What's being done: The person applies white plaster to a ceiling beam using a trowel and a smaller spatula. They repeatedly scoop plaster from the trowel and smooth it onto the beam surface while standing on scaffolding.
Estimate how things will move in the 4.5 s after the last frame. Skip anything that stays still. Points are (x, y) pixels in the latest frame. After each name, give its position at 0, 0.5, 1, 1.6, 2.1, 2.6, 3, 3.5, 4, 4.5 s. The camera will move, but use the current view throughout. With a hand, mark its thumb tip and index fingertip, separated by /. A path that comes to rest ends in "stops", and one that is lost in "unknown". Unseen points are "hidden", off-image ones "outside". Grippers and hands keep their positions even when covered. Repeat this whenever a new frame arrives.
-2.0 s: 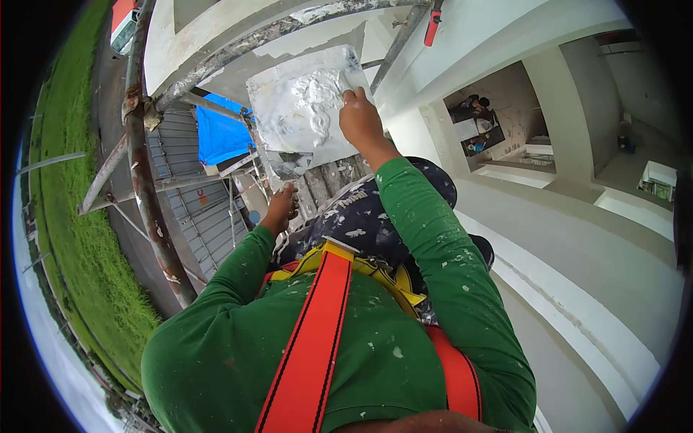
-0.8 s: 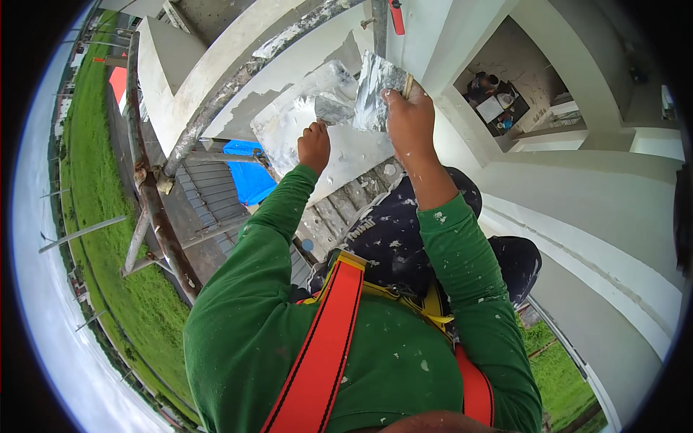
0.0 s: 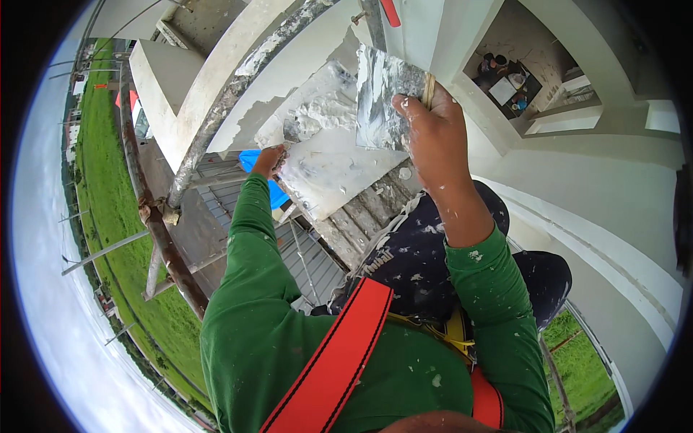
putty knife with triangular blade and handle: (297, 131) (318, 83) (333, 112) (287, 133) (279, 147) (298, 166) (321, 152) (276, 142) (284, 151) (297, 150)
rectangular metal plastering scraper: (392, 99) (406, 98) (413, 94) (289, 135) (303, 102) (315, 92) (301, 111) (343, 107) (285, 127) (326, 95)
left hand: (282, 145)/(287, 149) (305, 73)/(305, 75) (322, 138)/(322, 137) (292, 156)/(301, 162) (288, 176)/(297, 183) (296, 200)/(311, 201) (315, 188)/(335, 194) (288, 166)/(292, 171) (313, 176)/(304, 175) (302, 177)/(319, 186)
right hand: (401, 99)/(395, 85) (419, 99)/(416, 85) (423, 92)/(414, 82) (309, 154)/(306, 139) (308, 104)/(311, 92) (329, 78)/(324, 84) (303, 112)/(299, 127) (355, 108)/(363, 100) (299, 140)/(297, 131) (339, 84)/(342, 97)

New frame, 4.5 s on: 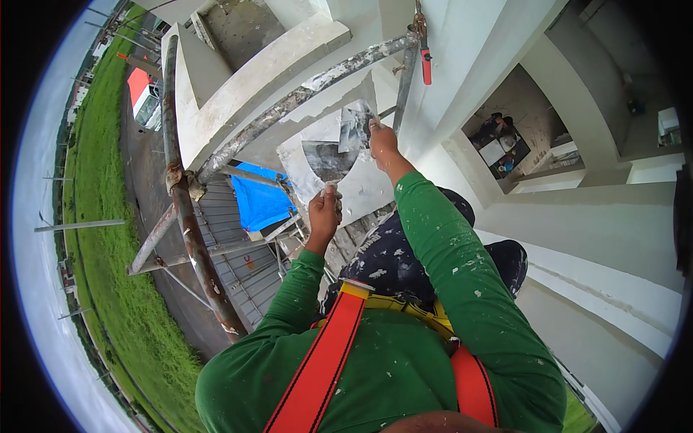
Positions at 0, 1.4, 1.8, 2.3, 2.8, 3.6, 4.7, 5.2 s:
putty knife with triangular blade and handle: (329, 163) (311, 158) (348, 159) (311, 147) (318, 160) (308, 162) (322, 153) (343, 154)
rectangular metal plastering scraper: (356, 127) (362, 125) (339, 129) (325, 153) (360, 124) (323, 151) (325, 133) (338, 130)
left hand: (328, 186)/(339, 198) (321, 180)/(322, 183) (335, 184)/(346, 194) (325, 167)/(321, 169) (318, 189)/(325, 193) (318, 183)/(313, 189) (330, 183)/(324, 186) (325, 179)/(339, 192)
right hand: (370, 120)/(368, 131) (370, 122)/(371, 123) (349, 137)/(347, 148) (338, 167)/(334, 159) (366, 123)/(368, 126) (335, 160)/(335, 157) (337, 144)/(338, 140) (341, 135)/(339, 146)

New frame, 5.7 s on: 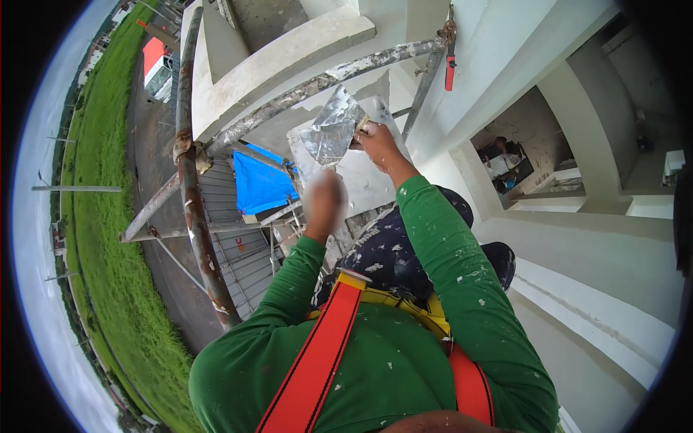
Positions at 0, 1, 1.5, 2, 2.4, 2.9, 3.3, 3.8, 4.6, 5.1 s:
putty knife with triangular blade and handle: (327, 147) (299, 187) (289, 203) (482, 128) (552, 363) (558, 359) (588, 431) hidden hidden hidden
rectangular metal plastering scraper: (342, 114) (372, 140) (362, 139) (376, 144) (376, 144) hidden hidden hidden hidden hidden
left hand: (329, 172)/(337, 181) (311, 204)/(318, 208) (301, 213)/(310, 215) (462, 184)/(476, 182) (546, 267)/(552, 251) unknown
right hand: (354, 135)/(352, 134) (374, 153)/(381, 152) (356, 155)/(366, 153) (479, 203)/(485, 191) (535, 351)/(538, 346) (540, 365)/(538, 368) outside unknown

